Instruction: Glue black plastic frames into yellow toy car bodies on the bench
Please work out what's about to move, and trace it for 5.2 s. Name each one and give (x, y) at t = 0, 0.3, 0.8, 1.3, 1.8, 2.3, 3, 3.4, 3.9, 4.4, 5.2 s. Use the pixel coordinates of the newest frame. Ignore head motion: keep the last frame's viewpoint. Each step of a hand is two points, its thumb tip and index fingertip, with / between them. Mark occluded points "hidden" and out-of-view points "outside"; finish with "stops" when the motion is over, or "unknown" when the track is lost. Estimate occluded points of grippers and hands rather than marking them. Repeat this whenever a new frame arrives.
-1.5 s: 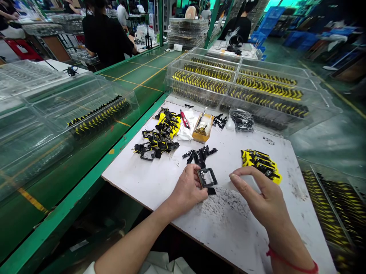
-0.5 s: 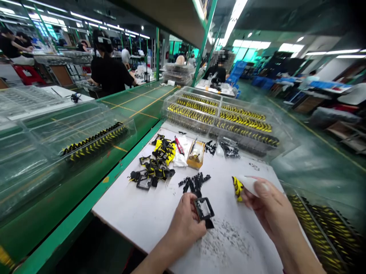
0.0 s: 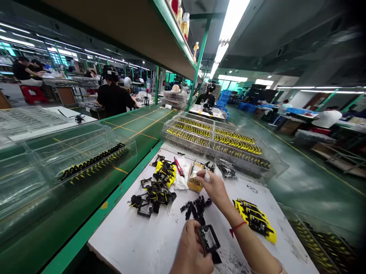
yellow and black toy car body: (208, 239) (208, 238) (207, 239) (208, 238) (208, 239) (207, 238) (208, 239) (208, 240) (209, 240) (232, 243) (238, 263)
small white glue bottle: (207, 177) (234, 184) (254, 228) (243, 226) (252, 229) (244, 230) (256, 222) (232, 180) (210, 189) (251, 239) outside
thin metal pick tool: (192, 170) (211, 178) (220, 221) (214, 221) (222, 231) (218, 234) (224, 219) (208, 177) (202, 178) (193, 168) (193, 168)
left hand: (208, 259)/(201, 229) (209, 259)/(202, 229) (211, 256)/(200, 228) (210, 257)/(201, 228) (211, 257)/(201, 228) (210, 256)/(200, 227) (210, 257)/(200, 227) (209, 257)/(201, 229) (207, 260)/(203, 230) (211, 255)/(228, 236) (225, 265)/(225, 258)
right hand: (198, 177)/(199, 176) (218, 176)/(221, 176) (231, 215)/(232, 213) (222, 214)/(224, 213) (231, 221)/(232, 218) (225, 224)/(225, 221) (235, 211)/(237, 210) (218, 173)/(219, 171) (204, 187)/(201, 181) (231, 229)/(227, 235) outside/(251, 268)

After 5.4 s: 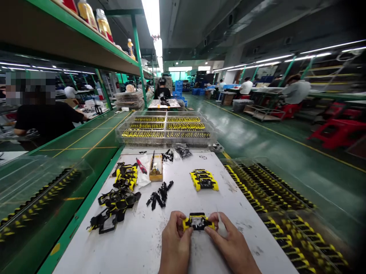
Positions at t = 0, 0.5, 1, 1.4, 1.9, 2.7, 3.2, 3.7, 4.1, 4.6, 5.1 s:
yellow and black toy car body: (198, 222) (209, 191) stops
yellow and black toy car body: hidden hidden hidden hidden hidden (133, 221) (158, 230) (158, 234) (159, 232) (166, 223) (164, 220)
small white glue bottle: (221, 227) (227, 193) (227, 190) (229, 193) (213, 193) (186, 192) (175, 187) (183, 189) (181, 195) (181, 197) (183, 195)
black plastic frame strip: hidden hidden hidden hidden hidden hidden (169, 190) (170, 191) (169, 198) (168, 203) (170, 201)
left hand: (188, 228)/(187, 222) (202, 195)/(199, 186) (203, 193)/(195, 183) (155, 223)/(156, 213) (98, 224)/(100, 219) (130, 217)/(132, 211) (154, 227)/(156, 217) (154, 228)/(158, 222) (157, 222)/(160, 218) (162, 208)/(166, 214) (162, 206)/(165, 214)
right hand: (209, 226)/(209, 222) (220, 195)/(220, 188) (218, 192)/(220, 185) (216, 192)/(223, 187) unknown

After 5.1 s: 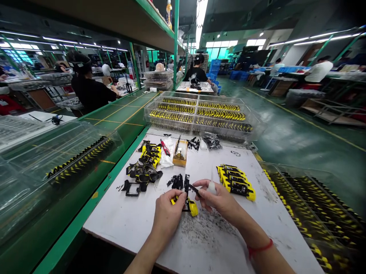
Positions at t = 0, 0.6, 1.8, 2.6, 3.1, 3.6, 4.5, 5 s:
yellow and black toy car body: (186, 205) (183, 202) (192, 214) (191, 226) (191, 234) (190, 226) (195, 225) (190, 223)
small white glue bottle: (212, 188) (215, 188) (212, 195) (214, 234) (217, 244) (229, 242) (217, 257) (209, 233)
black plastic frame strip: (194, 190) (198, 189) (198, 193) (200, 213) (200, 219) (206, 220) (199, 227) (190, 228)
black plastic frame strip: (186, 183) (189, 184) (205, 187) (192, 195) stops
left hand: (186, 192)/(187, 200) (185, 194)/(188, 197) (193, 199)/(197, 209) (195, 218)/(196, 220) (197, 225)/(199, 226) (186, 214)/(190, 211) (192, 221)/(195, 213) (190, 211)/(194, 212)
right hand: (198, 188)/(194, 186) (202, 188)/(196, 183) (196, 195)/(193, 191) (218, 220)/(208, 222) (216, 228)/(207, 225) (220, 226)/(214, 228) (210, 237)/(203, 237) (207, 231)/(201, 230)

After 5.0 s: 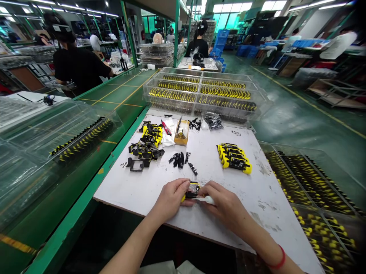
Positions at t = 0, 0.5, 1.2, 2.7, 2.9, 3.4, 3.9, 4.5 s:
yellow and black toy car body: (192, 191) (191, 192) (192, 191) (197, 188) (198, 187) (196, 184) (200, 190) (194, 191)
small white glue bottle: (208, 199) (204, 194) (202, 195) (221, 189) (222, 188) (218, 187) (217, 181) (197, 169)
black plastic frame strip: (192, 195) (190, 195) (191, 194) (197, 193) (199, 192) (199, 190) (200, 192) hidden
left hand: (192, 182)/(195, 183) (192, 181)/(194, 184) (193, 181)/(196, 184) (196, 190)/(191, 175) (193, 188)/(190, 174) (195, 197)/(204, 188) (190, 197)/(201, 188) (191, 201)/(184, 172)
right hand: (207, 198)/(201, 197) (201, 195)/(201, 195) (204, 195)/(204, 197) (206, 192)/(205, 188) (206, 191)/(207, 187) (202, 187)/(203, 187) (202, 180)/(205, 187) (192, 174)/(199, 178)

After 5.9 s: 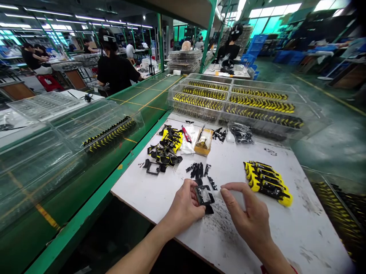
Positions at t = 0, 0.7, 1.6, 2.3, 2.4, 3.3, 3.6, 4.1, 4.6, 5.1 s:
small white glue bottle: (238, 197) (236, 197) (246, 196) (242, 198) (241, 198) (248, 194) (241, 166) (211, 137) (252, 175) (239, 180)
thin metal pick tool: (200, 135) (200, 135) (200, 135) (200, 135) (200, 135) (200, 135) (200, 135) (200, 135) (219, 176) (212, 181)
right hand: (224, 190)/(224, 191) (222, 189)/(222, 190) (228, 188)/(230, 189) (227, 192)/(228, 195) (226, 192)/(227, 195) (242, 182)/(240, 186) (232, 166)/(237, 166) (202, 138)/(204, 139) (229, 169)/(232, 168) (219, 175)/(222, 175)

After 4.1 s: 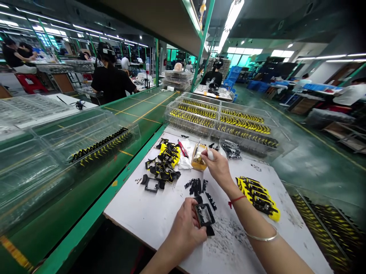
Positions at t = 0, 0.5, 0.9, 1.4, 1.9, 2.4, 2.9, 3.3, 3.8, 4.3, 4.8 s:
yellow and black toy car body: (205, 215) (204, 214) (204, 215) (204, 214) (204, 214) (204, 214) (204, 215) (204, 216) (204, 216) (207, 213) (224, 218)
small white glue bottle: (209, 155) (249, 193) (237, 197) (247, 202) (239, 205) (241, 204) (242, 181) (243, 162) (207, 157) (223, 203) (258, 229)
thin metal pick tool: (196, 150) (216, 193) (211, 198) (219, 207) (216, 211) (217, 211) (218, 183) (218, 163) (198, 151) stops
left hand: (204, 230)/(199, 207) (207, 230)/(200, 207) (205, 231)/(199, 206) (207, 230)/(199, 206) (207, 230)/(198, 205) (206, 229)/(198, 206) (206, 231)/(199, 207) (203, 230)/(199, 207) (203, 232)/(199, 208) (199, 226)/(202, 196) (209, 223)/(214, 203)
right hand: (201, 155)/(202, 155) (228, 187)/(230, 185) (219, 192)/(221, 192) (228, 198)/(229, 197) (221, 202)/(222, 201) (222, 202)/(223, 201) unknown

